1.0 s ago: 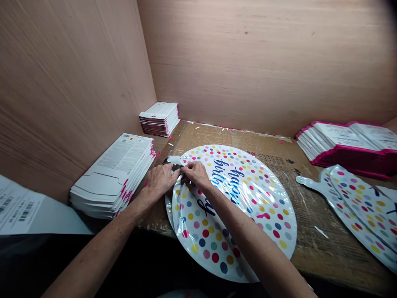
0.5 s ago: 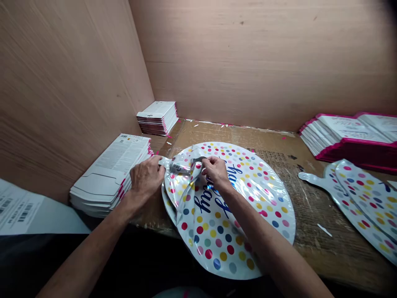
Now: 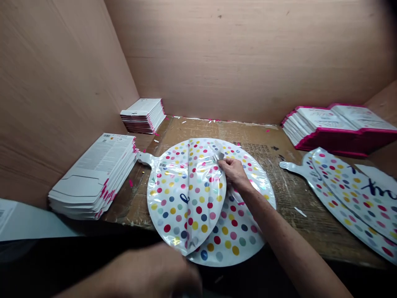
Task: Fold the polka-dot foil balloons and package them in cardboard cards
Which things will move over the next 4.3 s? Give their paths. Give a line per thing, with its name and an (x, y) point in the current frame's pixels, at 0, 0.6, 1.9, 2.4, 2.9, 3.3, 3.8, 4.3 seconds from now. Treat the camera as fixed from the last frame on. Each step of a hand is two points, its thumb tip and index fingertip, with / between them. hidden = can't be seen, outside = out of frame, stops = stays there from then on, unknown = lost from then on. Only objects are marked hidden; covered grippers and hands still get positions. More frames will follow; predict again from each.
polka-dot happy birthday foil balloon: (222, 201) (234, 200) (260, 191) (234, 203) (231, 161) (232, 165) (231, 162) (252, 170)
left hand: (193, 257)/(196, 256) (225, 193)/(220, 182) (303, 235)/(285, 277) (219, 197)/(218, 189) (203, 169)/(200, 169) (221, 158)/(216, 145) (219, 154)/(212, 143) (233, 186)/(234, 166)
right hand: (218, 163)/(220, 170) (233, 184)/(232, 172) (242, 224)/(240, 203) (266, 212)/(249, 202) (252, 161)/(259, 170) (254, 167)/(260, 177) (245, 175)/(238, 170) (245, 189)/(244, 191)

